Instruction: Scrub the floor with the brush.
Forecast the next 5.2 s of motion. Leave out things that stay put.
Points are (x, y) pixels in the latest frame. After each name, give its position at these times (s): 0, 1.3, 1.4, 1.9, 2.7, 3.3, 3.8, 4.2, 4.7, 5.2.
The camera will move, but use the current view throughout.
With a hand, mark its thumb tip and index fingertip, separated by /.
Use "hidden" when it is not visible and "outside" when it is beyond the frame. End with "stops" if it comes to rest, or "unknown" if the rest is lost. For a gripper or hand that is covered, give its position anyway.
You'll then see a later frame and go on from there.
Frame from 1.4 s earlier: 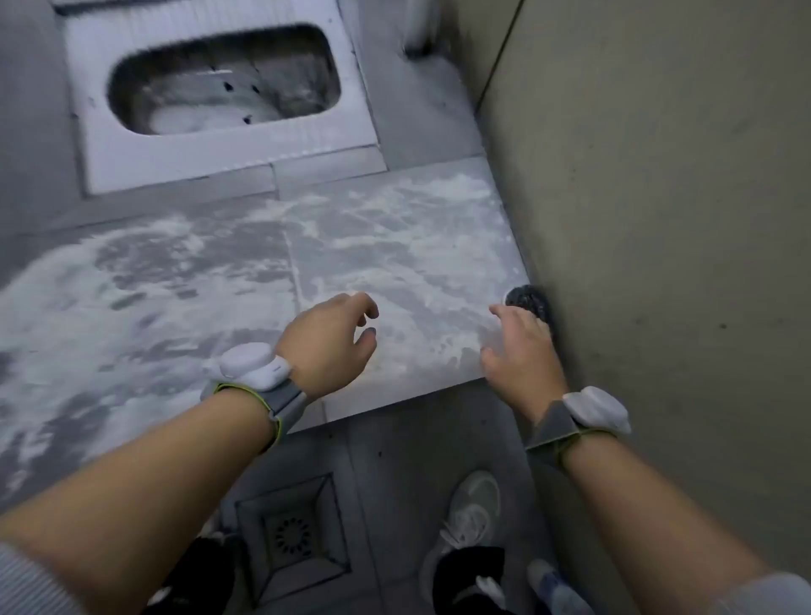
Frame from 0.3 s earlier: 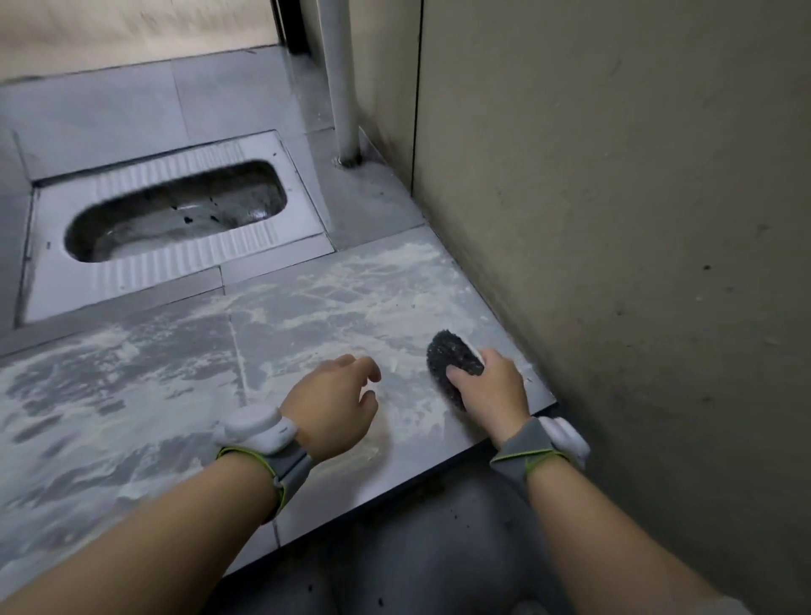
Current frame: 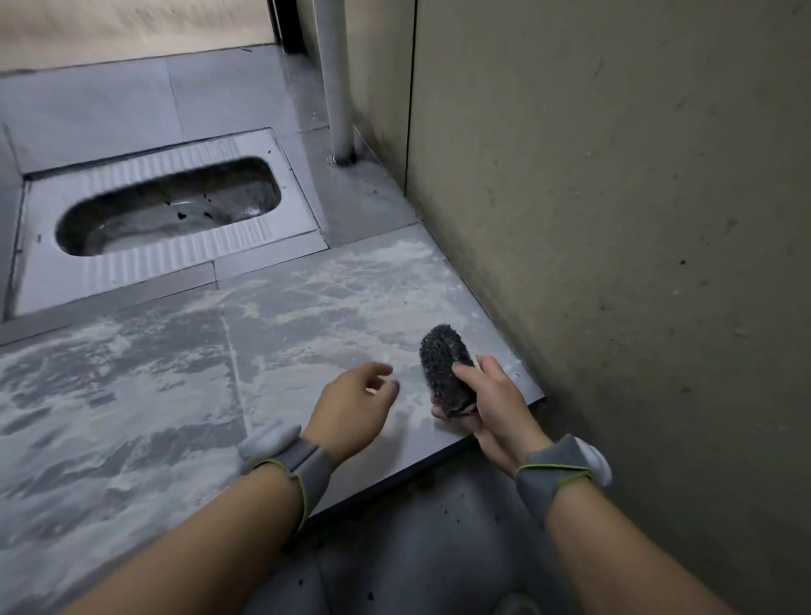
white oval scrub brush with dark bristles: (447, 369) (505, 388) (518, 387) (499, 369) (493, 359) (414, 349) (416, 333) (402, 340) (424, 304) (437, 279)
left hand: (395, 374)/(391, 361) (395, 391)/(391, 352) (394, 412)/(386, 362) (395, 412)/(387, 358) (394, 412)/(386, 357) (357, 374)/(347, 316) (356, 376)/(346, 316) (356, 376)/(346, 317) (325, 346)/(317, 300) (326, 346)/(319, 300)
right hand: (449, 370)/(450, 366) (490, 412)/(508, 374) (499, 411)/(521, 378) (490, 388)/(509, 364) (491, 366)/(510, 353) (418, 367)/(423, 334) (427, 353)/(427, 324) (412, 360)/(406, 325) (427, 317)/(432, 290) (432, 291)/(443, 269)

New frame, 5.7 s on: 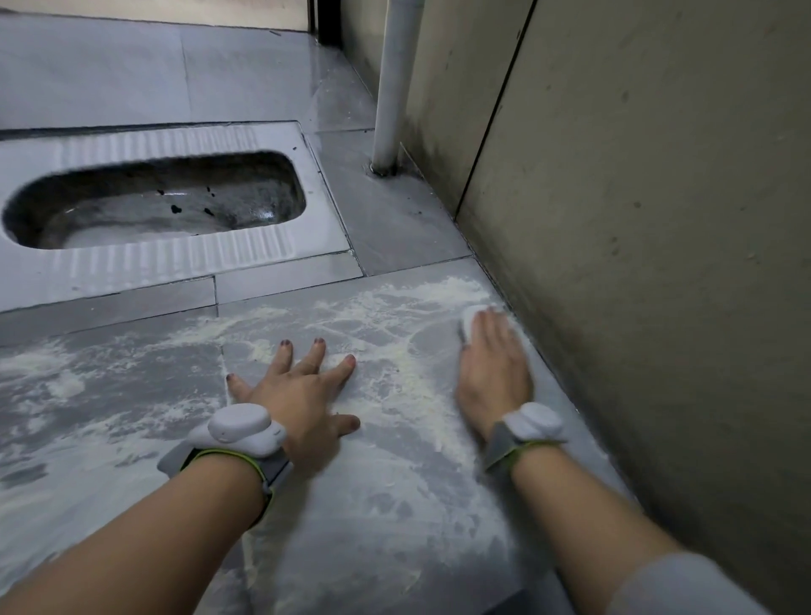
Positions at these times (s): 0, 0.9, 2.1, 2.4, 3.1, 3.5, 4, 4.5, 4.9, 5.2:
white oval scrub brush with dark bristles: (475, 325) (441, 302) (450, 293) (454, 298) (440, 292) (456, 287) (443, 288) (421, 386) (532, 421) (396, 476)
left hand: (359, 412)/(353, 347) (360, 411)/(352, 345) (309, 385)/(304, 329) (309, 385)/(306, 329) (308, 385)/(305, 329) (308, 385)/(305, 328) (308, 385)/(305, 329) (314, 447)/(307, 384) (308, 553)/(282, 453) (309, 556)/(284, 454)
right hand: (469, 339)/(484, 311) (437, 312)/(447, 284) (435, 319)/(421, 288) (443, 314)/(460, 297) (434, 300)/(452, 286) (443, 292)/(465, 284) (431, 292)/(452, 280) (406, 402)/(429, 379) (514, 430)/(547, 420) (377, 494)/(405, 454)

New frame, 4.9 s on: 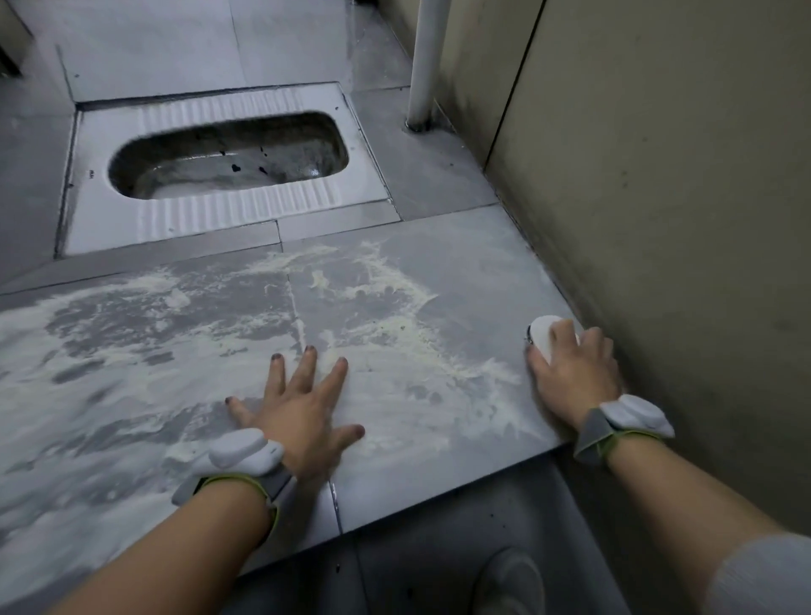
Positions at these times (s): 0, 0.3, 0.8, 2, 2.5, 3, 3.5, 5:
white oval scrub brush with dark bristles: (547, 339) (432, 371) (471, 391) (372, 393) (347, 461) (342, 418) (343, 431) (338, 416)
left hand: (366, 420)/(343, 351) (366, 422)/(344, 353) (365, 422)/(345, 353) (297, 452)/(281, 379) (294, 448)/(280, 377) (294, 447)/(280, 376) (296, 444)/(281, 376) (277, 416)/(275, 371)
right hand: (532, 345)/(561, 338) (417, 382)/(439, 357) (448, 403)/(477, 391) (350, 402)/(381, 386) (337, 492)/(344, 444) (332, 450)/(344, 409) (331, 461)/(349, 423) (329, 442)/(345, 404)

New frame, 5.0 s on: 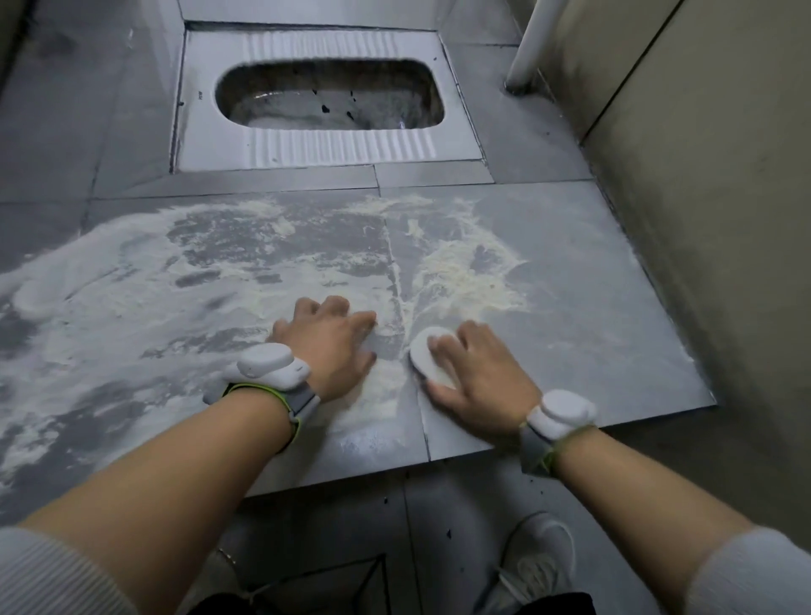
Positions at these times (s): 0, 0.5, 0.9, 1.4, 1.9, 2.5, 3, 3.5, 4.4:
white oval scrub brush with dark bristles: (435, 355) (472, 279) (530, 285) (551, 257) (446, 217) (483, 227) (385, 236) (363, 270) (374, 284)
left hand: (378, 346)/(377, 305) (397, 320)/(389, 266) (395, 320)/(388, 265) (370, 291)/(359, 236) (363, 307)/(349, 249) (366, 307)/(350, 249) (364, 308)/(349, 251) (312, 339)/(294, 281) (310, 341)/(294, 284)
right hand: (426, 376)/(439, 346) (458, 289)/(478, 271) (513, 284)/(550, 280) (529, 256)/(563, 259) (430, 222)/(454, 210) (468, 232)/(491, 224) (371, 245)/(393, 226) (346, 275)/(372, 256) (352, 290)/(377, 272)

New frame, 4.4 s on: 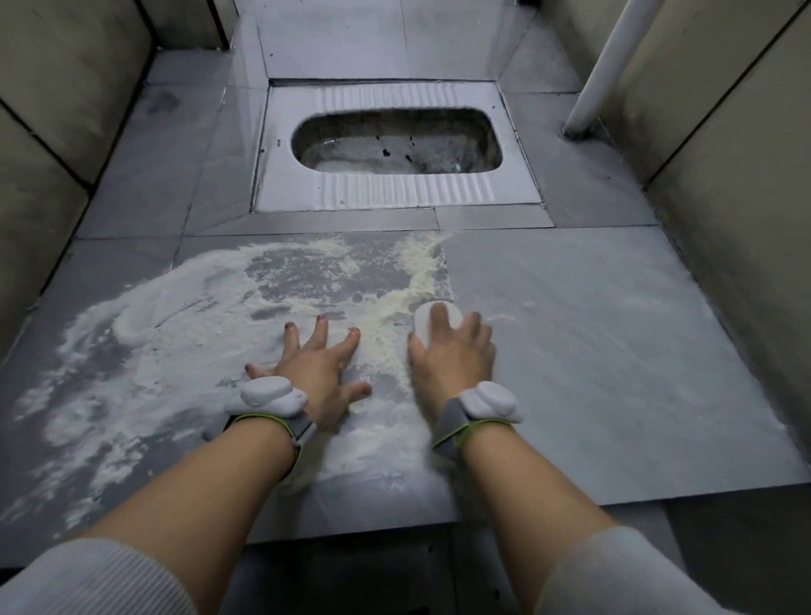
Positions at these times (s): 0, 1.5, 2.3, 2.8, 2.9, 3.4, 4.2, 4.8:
white oval scrub brush with dark bristles: (436, 325) (408, 442) (381, 376) (388, 315) (409, 258) (396, 284) (432, 253) (383, 336)
left hand: (372, 379)/(359, 321) (360, 431)/(358, 365) (336, 371)/(342, 332) (352, 352)/(341, 296) (353, 354)/(341, 298) (352, 351)/(341, 295) (366, 334)/(360, 282) (330, 340)/(333, 296)
right hand: (414, 330)/(439, 313) (408, 474)/(400, 428) (375, 399)/(380, 367) (389, 337)/(384, 313) (398, 267)/(406, 253) (394, 300)/(393, 278) (423, 271)/(426, 243) (374, 362)/(372, 318)

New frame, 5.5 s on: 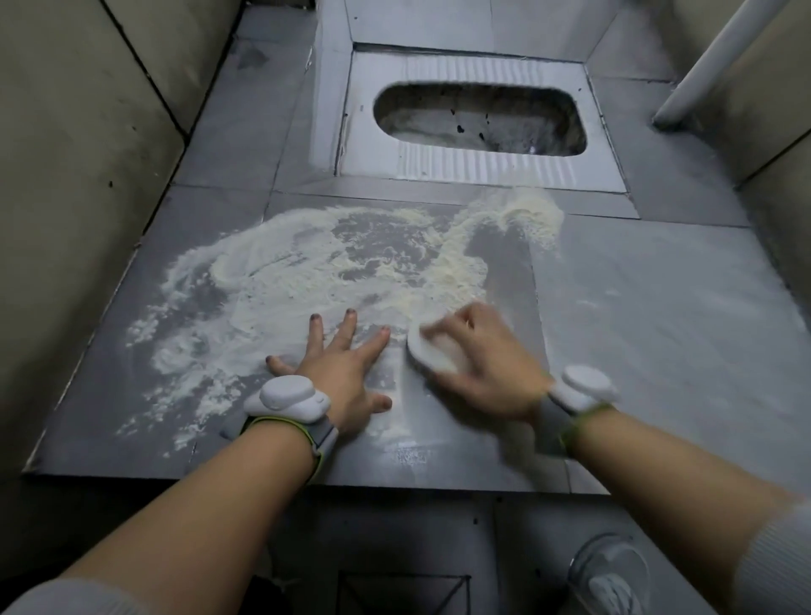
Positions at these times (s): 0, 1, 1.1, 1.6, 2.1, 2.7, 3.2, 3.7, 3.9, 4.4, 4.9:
white oval scrub brush with dark bristles: (436, 347) (465, 291) (480, 269) (454, 234) (452, 207) (431, 239) (438, 332) (392, 385) (397, 351) (376, 367) (386, 363)
left hand: (390, 394)/(389, 322) (383, 328)/(384, 274) (393, 333)/(389, 271) (394, 331)/(389, 271) (394, 331)/(390, 270) (392, 331)/(389, 271) (385, 337)/(382, 299) (341, 424)/(346, 361) stops
right hand: (427, 367)/(424, 324) (458, 303)/(462, 275) (469, 281)/(478, 258) (443, 246)/(454, 228) (445, 219)/(454, 198) (424, 247)/(428, 225) (431, 358)/(428, 312) (385, 416)/(378, 368) (382, 377)/(386, 335) (369, 389)/(370, 350) (385, 395)/(376, 356)

